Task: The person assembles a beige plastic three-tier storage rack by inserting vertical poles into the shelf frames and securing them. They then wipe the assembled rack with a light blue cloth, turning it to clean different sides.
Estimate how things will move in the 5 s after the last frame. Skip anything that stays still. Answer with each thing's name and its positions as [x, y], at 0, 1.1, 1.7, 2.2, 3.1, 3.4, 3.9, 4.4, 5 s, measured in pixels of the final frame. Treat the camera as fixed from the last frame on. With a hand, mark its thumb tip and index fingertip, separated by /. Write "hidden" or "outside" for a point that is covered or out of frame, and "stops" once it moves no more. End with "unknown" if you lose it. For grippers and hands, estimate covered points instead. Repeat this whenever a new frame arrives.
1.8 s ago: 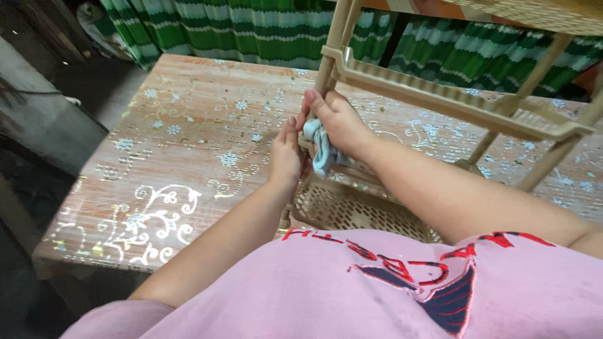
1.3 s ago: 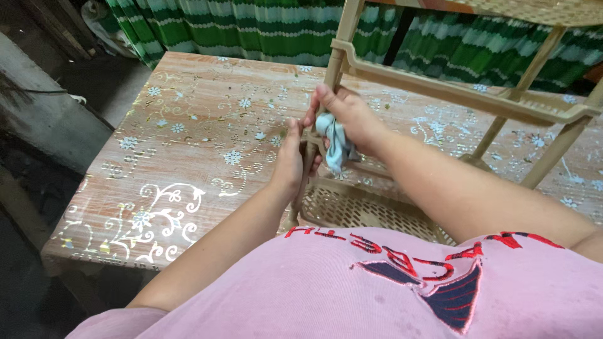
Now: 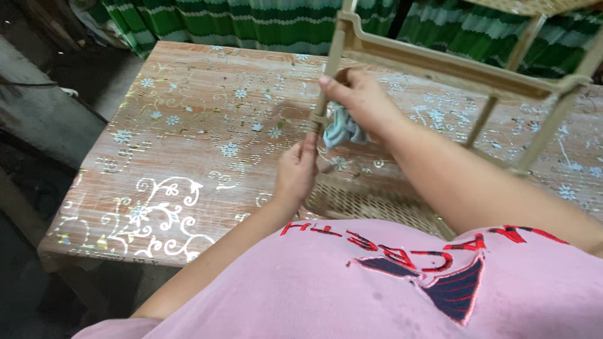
beige plastic tiered storage rack: [433, 104] [349, 80] [361, 112] [366, 114] [365, 114] [366, 115] [367, 117] [364, 111] [366, 112]
light blue cloth: [341, 129] hidden hidden [348, 144] [346, 151] [382, 121] [432, 80] [449, 163] [457, 134]
left hand: [313, 137]/[317, 159] [313, 135]/[333, 151] [348, 166]/[358, 186] [351, 151]/[336, 133] [353, 158]/[337, 150] [355, 156]/[337, 152] [354, 155]/[337, 151] [389, 191]/[368, 193] [401, 216]/[360, 200]
right hand: [325, 75]/[327, 86] [345, 117]/[332, 112] [360, 156]/[349, 150] [348, 144]/[344, 137] [350, 142]/[354, 138] [381, 120]/[378, 116] [453, 63]/[446, 63] [402, 196]/[400, 190] [455, 147]/[451, 130]

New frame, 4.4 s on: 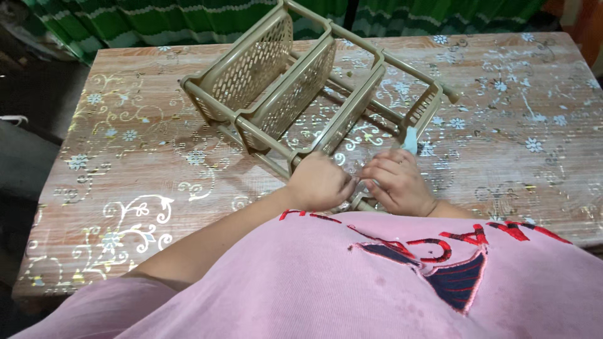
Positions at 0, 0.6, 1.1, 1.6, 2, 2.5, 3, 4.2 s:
light blue cloth: [410, 141] [414, 109] [401, 125] [427, 99] [370, 139] [302, 163] [304, 161] [412, 120]
left hand: [354, 181]/[334, 185] [368, 205]/[328, 193] [369, 201]/[329, 195] [369, 199]/[331, 194] [304, 143]/[306, 118] [274, 125]/[267, 109] [277, 124]/[269, 109] [279, 124]/[275, 112]
right hand: [369, 182]/[366, 177] [414, 124]/[409, 106] [408, 141]/[396, 124] [434, 94]/[422, 89] [382, 111]/[371, 114] [300, 174]/[315, 155] [308, 170]/[318, 159] [397, 117]/[404, 127]

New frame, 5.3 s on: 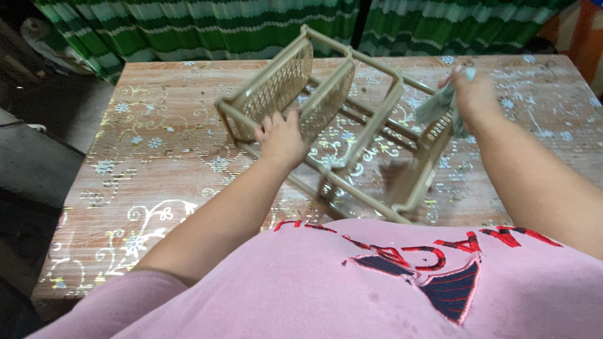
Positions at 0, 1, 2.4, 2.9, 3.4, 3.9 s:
beige plastic tiered storage rack: [339, 122] [349, 138] [349, 133] [344, 134] [350, 128] [342, 123]
light blue cloth: [443, 102] [325, 98] [243, 115] [283, 70] [270, 87] [304, 42]
left hand: [304, 141]/[294, 112] [315, 173]/[302, 170] [248, 148]/[245, 150] [249, 153]/[240, 147] stops
right hand: [449, 69]/[438, 86] [313, 97]/[333, 71] [234, 141]/[227, 129] [256, 94]/[258, 73] [256, 114]/[255, 90] [312, 16]/[314, 21]

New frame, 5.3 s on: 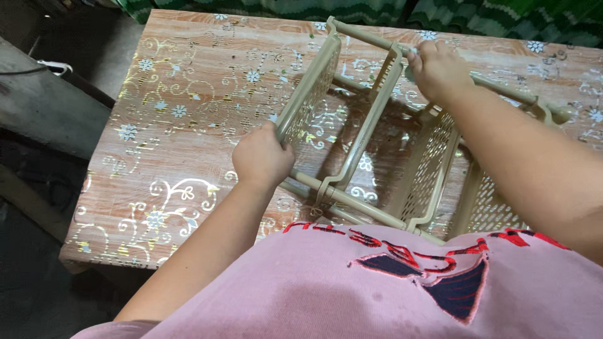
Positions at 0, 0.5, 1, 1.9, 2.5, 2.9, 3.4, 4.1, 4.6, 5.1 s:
beige plastic tiered storage rack: [405, 137] [408, 139] [406, 149] [411, 146] [403, 151] [394, 145] [391, 151] [390, 153] [402, 154] [401, 153]
light blue cloth: [412, 62] [414, 77] [504, 69] [480, 74] [459, 79] [317, 189] [350, 207] [349, 202] [290, 168] [297, 198]
left hand: [285, 147]/[272, 138] [285, 146]/[273, 139] [350, 155]/[330, 129] [356, 175]/[354, 146] [312, 153]/[316, 131] [265, 132]/[259, 135] [266, 126]/[259, 132] [268, 126]/[260, 133] [285, 156]/[278, 156] [295, 153]/[281, 141]
right hand: [413, 48]/[427, 49] [418, 39]/[424, 58] [527, 46]/[517, 48] [484, 74]/[490, 81] [494, 44]/[473, 58] [313, 207]/[324, 176] [332, 206]/[345, 202] [330, 201]/[340, 199] [286, 179]/[299, 160] [301, 218]/[307, 207]

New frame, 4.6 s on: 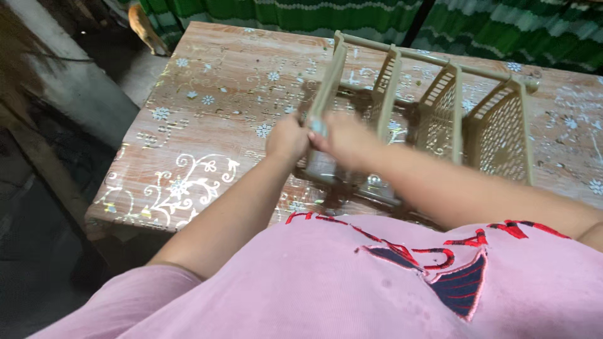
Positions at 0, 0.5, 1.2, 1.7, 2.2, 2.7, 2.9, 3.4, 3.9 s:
beige plastic tiered storage rack: [410, 122] [409, 122] [408, 121] [401, 114] [380, 110] [373, 112] [374, 112] [373, 117] [368, 107]
light blue cloth: [318, 126] [318, 161] [326, 151] [551, 112] [492, 129] [481, 107] [478, 106] [469, 83] [470, 130]
left hand: [311, 121]/[302, 125] [319, 119]/[306, 112] [316, 107]/[307, 110] [376, 95]/[363, 56] [437, 123]/[421, 79] [421, 132]/[411, 76] [417, 131]/[406, 77] [410, 131]/[401, 87] [408, 129]/[399, 82]
right hand: [314, 132]/[324, 122] [321, 177]/[325, 171] [320, 165]/[325, 141] [515, 115]/[551, 109] [474, 139]/[503, 126] [470, 116]/[489, 97] [460, 120]/[472, 99] [467, 90]/[495, 56] [467, 132]/[494, 101]

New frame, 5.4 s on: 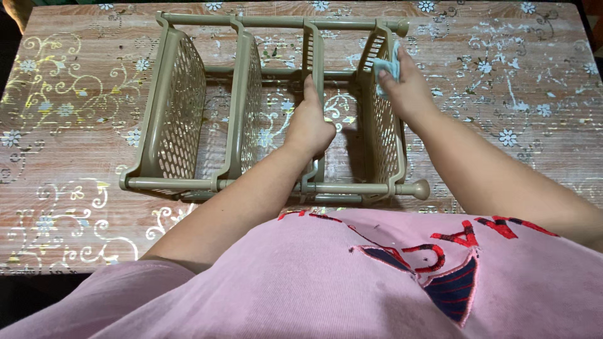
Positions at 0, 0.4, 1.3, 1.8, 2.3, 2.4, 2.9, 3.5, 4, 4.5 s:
beige plastic tiered storage rack: [275, 108] [273, 105] [293, 117] [294, 119] [294, 118] [291, 112] [294, 124] stops
light blue cloth: [387, 69] [397, 130] [362, 81] [356, 72] [361, 69] [362, 53] [333, 34] [316, 63] [333, 54] [296, 46]
left hand: [322, 126]/[304, 73] [325, 125]/[305, 73] [340, 149]/[320, 93] [342, 149]/[322, 93] [345, 141]/[321, 93] [349, 122]/[321, 86] [267, 115]/[249, 81] [267, 114]/[252, 86] stops
right hand: [382, 74]/[402, 46] [394, 127]/[400, 120] [348, 52]/[358, 43] [349, 57]/[356, 47] [348, 56]/[345, 29] [356, 43]/[356, 21] outside/[327, 1] [299, 63]/[303, 52] [287, 59]/[283, 30] [307, 48]/[306, 30]

